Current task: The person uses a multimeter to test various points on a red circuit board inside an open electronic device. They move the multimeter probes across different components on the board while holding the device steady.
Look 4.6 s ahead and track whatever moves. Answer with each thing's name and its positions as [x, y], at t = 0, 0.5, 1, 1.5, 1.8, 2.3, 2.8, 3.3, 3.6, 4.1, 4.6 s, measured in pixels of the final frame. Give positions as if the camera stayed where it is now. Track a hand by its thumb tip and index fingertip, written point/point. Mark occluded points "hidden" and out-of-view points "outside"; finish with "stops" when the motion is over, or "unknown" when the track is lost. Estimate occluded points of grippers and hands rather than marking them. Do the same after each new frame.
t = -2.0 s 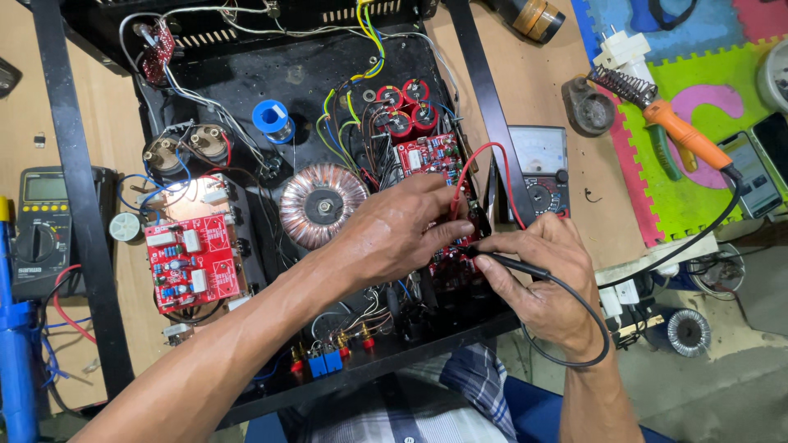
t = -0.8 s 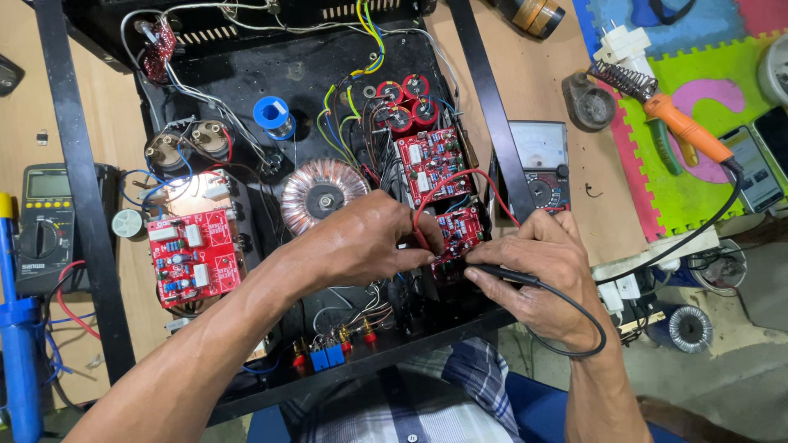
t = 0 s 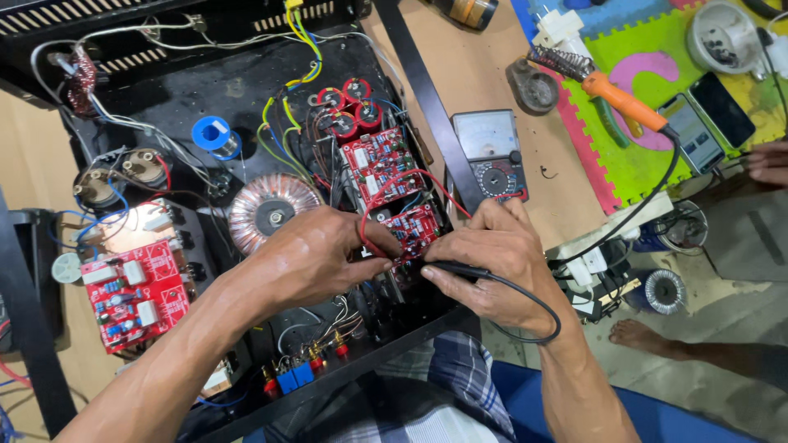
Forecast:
red multimeter probe: [373, 246] [374, 247] [374, 247] [386, 241] [385, 249] [392, 255] stops
black multimeter probe: [454, 267] [455, 270] [459, 278] [484, 253] [483, 292] [472, 292] stops
left hand: [389, 266]/[400, 259] [387, 263]/[395, 257] [385, 264]/[395, 261] [401, 257]/[415, 251] [401, 265]/[411, 256] [404, 270]/[412, 257] [397, 271]/[412, 260] [394, 269]/[410, 264] stops
right hand: [420, 269]/[428, 264] [420, 272]/[426, 264] [423, 274]/[431, 265] [448, 258]/[444, 247] [441, 290]/[436, 281] [430, 288]/[432, 284] stops

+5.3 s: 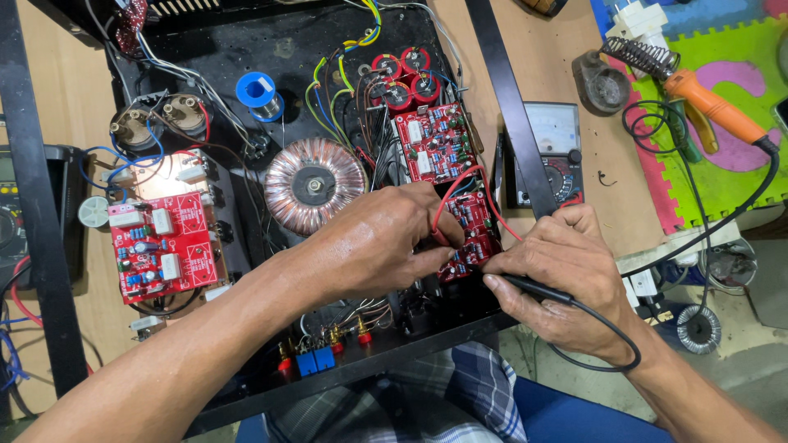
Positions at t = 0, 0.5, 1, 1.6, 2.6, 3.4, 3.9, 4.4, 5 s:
red multimeter probe: [441, 239] [445, 235] [458, 247] [459, 248] [461, 254] [416, 309] [420, 312] stops
black multimeter probe: [531, 287] [540, 286] [538, 291] [537, 291] [540, 286] [550, 290] [539, 281] [531, 274] [534, 275]
left hand: [444, 257]/[459, 252] [457, 256]/[460, 250] [472, 270]/[475, 256] [470, 268]/[478, 261] [471, 275]/[478, 262] [437, 307]/[457, 299] [442, 307]/[453, 291] [439, 307]/[453, 289] [433, 306]/[454, 289]
right hand: [483, 273]/[486, 272] [494, 277]/[496, 276] [493, 278]/[498, 279] [492, 279]/[495, 276] [493, 276]/[501, 269] [499, 277]/[501, 266] [496, 282]/[494, 267] [490, 275]/[492, 267] [494, 272]/[497, 264]

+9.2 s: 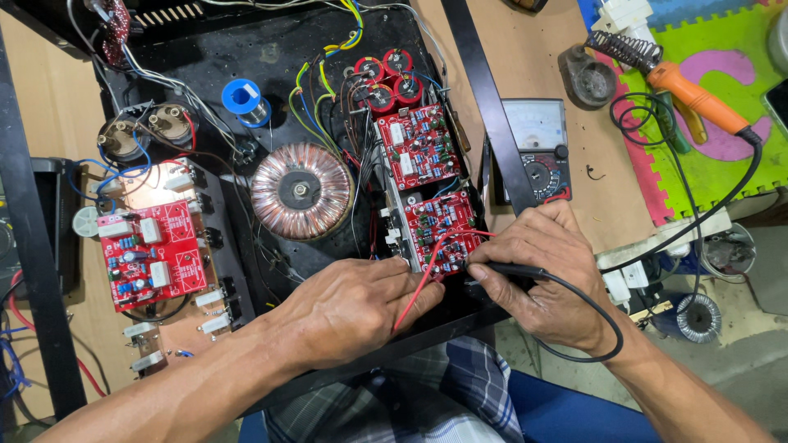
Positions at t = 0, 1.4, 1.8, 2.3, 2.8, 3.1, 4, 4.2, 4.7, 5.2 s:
red multimeter probe: [408, 308] [392, 300] [401, 240] stops
left hand: [427, 301]/[432, 289] [428, 301]/[435, 288] [432, 252]/[435, 248] [427, 245]/[431, 244] stops

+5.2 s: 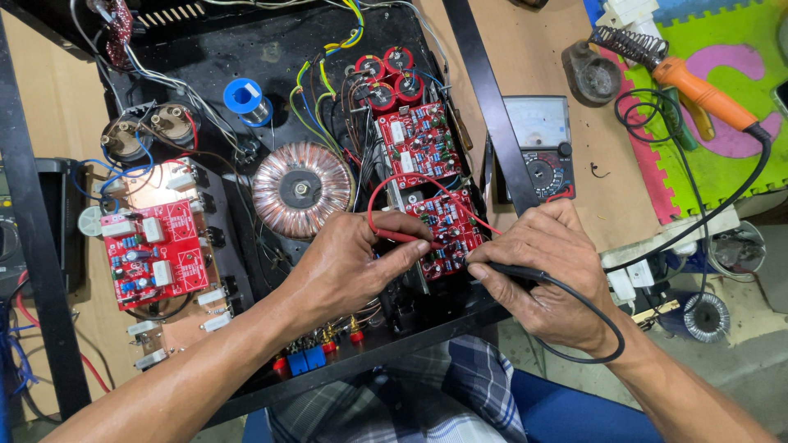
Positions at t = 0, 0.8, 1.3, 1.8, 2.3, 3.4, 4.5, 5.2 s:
black multimeter probe: [511, 271] [510, 270] [510, 269] [512, 269] [510, 269] [514, 255] [516, 256] [513, 246]
right hand: [472, 268]/[472, 262] [471, 268]/[471, 262] [472, 268]/[472, 262] [473, 269]/[472, 260] [473, 267]/[472, 259] [477, 252]/[479, 243] [479, 252]/[480, 242] [477, 248]/[479, 237]

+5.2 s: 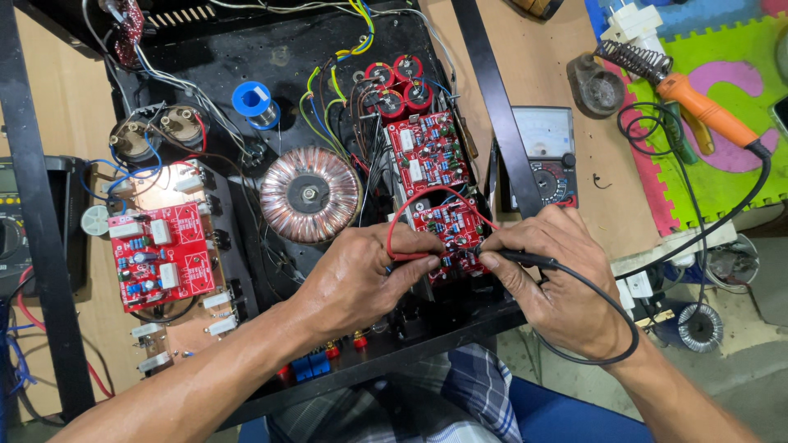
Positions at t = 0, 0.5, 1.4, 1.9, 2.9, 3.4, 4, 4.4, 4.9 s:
red multimeter probe: [414, 256] [415, 256] [403, 240] [410, 244] [409, 243] [402, 218] [410, 230] stops
left hand: [435, 263]/[446, 248] [431, 263]/[445, 250] [429, 244]/[433, 233] [429, 248]/[440, 241] [430, 247]/[436, 243] [424, 225]/[432, 216] [437, 234]/[445, 225] stops

